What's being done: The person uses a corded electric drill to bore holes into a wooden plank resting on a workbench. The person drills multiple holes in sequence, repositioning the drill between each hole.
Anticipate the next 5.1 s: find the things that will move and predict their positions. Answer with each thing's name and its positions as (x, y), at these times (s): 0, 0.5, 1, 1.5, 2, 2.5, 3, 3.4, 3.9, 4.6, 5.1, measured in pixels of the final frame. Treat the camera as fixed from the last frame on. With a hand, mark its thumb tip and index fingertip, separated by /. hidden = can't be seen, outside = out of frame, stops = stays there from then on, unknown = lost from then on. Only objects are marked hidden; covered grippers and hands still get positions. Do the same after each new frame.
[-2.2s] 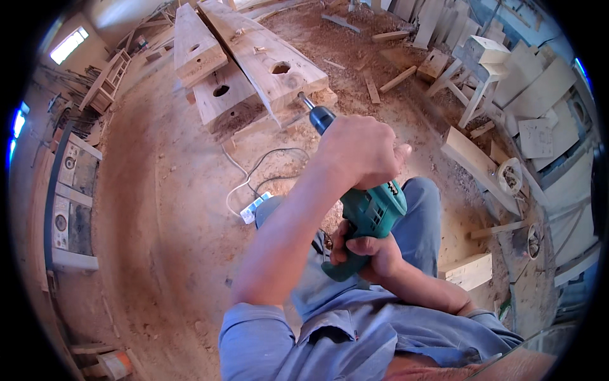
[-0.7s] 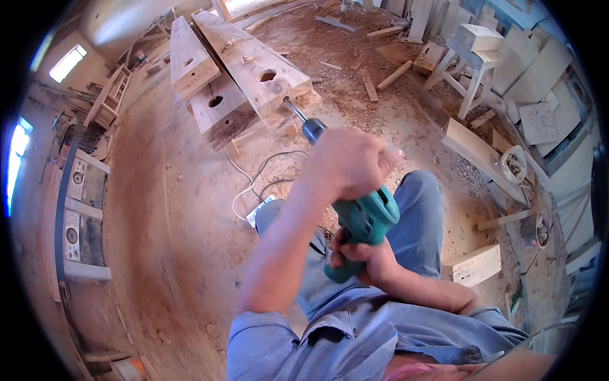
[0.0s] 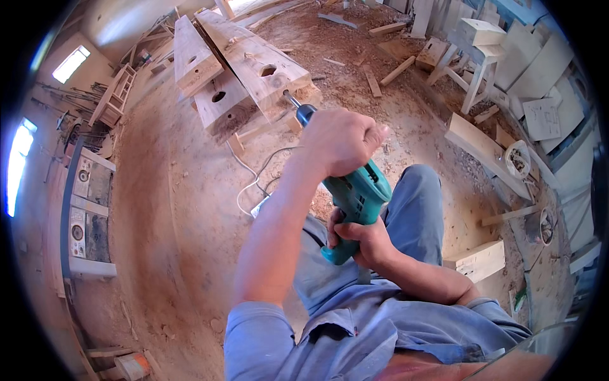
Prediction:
teal corded electric drill: (350, 181) (367, 198) (362, 184) (361, 185) (363, 193) (358, 205) (351, 189) (355, 184) (352, 178) (379, 203) (370, 192)
left hand: (386, 135)/(367, 143) (395, 147)/(375, 154) (391, 142)/(377, 146) (382, 150)/(368, 155) (378, 155)/(369, 155) (382, 163)/(365, 164) (388, 144)/(363, 147) (393, 138)/(363, 148) (386, 124)/(359, 138) (415, 150)/(387, 162) (405, 138)/(378, 152)
right hand: (339, 237)/(339, 226) (350, 242)/(351, 231) (355, 228)/(358, 219) (353, 232)/(355, 220) (348, 233)/(350, 222) (341, 247)/(340, 239) (335, 246)/(333, 233) (341, 242)/(332, 227) (338, 232)/(328, 220) (367, 260)/(358, 243) (363, 248)/(351, 234)

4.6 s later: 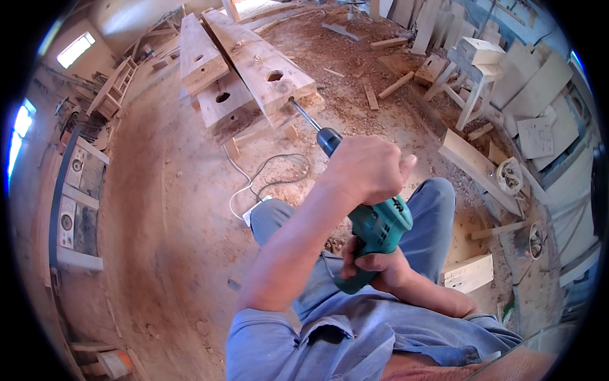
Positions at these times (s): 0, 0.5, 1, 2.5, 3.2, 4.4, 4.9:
teal corded electric drill: (376, 211) (367, 199) (361, 202) (385, 226) (388, 181) (365, 190) (362, 184)
left hand: (413, 162)/(384, 172) (403, 150)/(376, 162) (394, 146)/(369, 161) (433, 198)/(410, 191) (264, 141)/(265, 133) (264, 142)/(251, 125) (248, 134)/(235, 115)
right hand: (362, 266)/(353, 249) (358, 254)/(347, 240) (341, 252)/(332, 238) (369, 260)/(371, 236) (390, 206)/(381, 196) (364, 201)/(357, 197) (362, 195)/(354, 191)

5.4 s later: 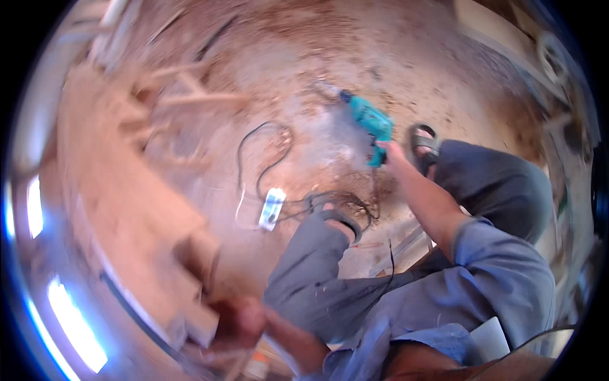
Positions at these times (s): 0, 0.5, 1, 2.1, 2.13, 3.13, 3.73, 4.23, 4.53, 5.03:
teal corded electric drill: (370, 119) (378, 120) (378, 120) (378, 120) (378, 120) (378, 120) (378, 120) (378, 120) (385, 124) (384, 118)
left hand: (197, 327)/(175, 324) (195, 304)/(173, 265) (163, 295)/(151, 269) (98, 188)/(86, 170) (98, 188)/(86, 170) (93, 210)/(96, 190) (92, 213)/(93, 197) (82, 220)/(84, 192) (86, 215)/(86, 185) (124, 320)/(112, 298)
right hand: (378, 140)/(376, 141) (349, 122)/(342, 114) (160, 211)/(151, 149) (216, 294)/(166, 248) (210, 287)/(166, 247) (179, 253)/(176, 243) (158, 258)/(171, 252) (388, 162)/(394, 162) (388, 151)/(396, 149) (391, 135)/(389, 132)

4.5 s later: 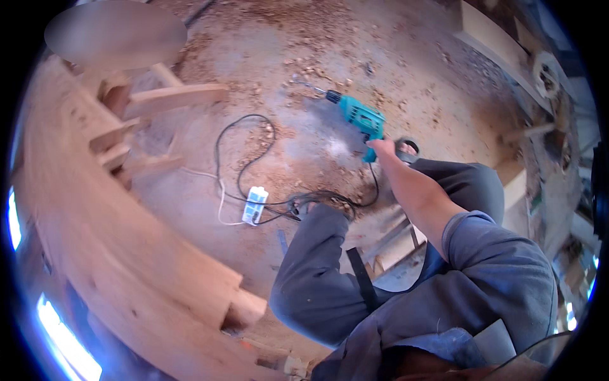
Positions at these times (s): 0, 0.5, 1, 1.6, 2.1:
teal corded electric drill: (362, 116) (367, 118) (444, 276) (378, 288) (361, 303)
left hand: (84, 301)/(70, 265) outside/(142, 370) (449, 346)/(453, 312) (348, 354)/(374, 317) (318, 370)/(344, 333)
right hand: (366, 144)/(373, 141) (376, 137)/(372, 131) (420, 289)/(427, 276) (389, 298)/(386, 293) (378, 316)/(372, 313)

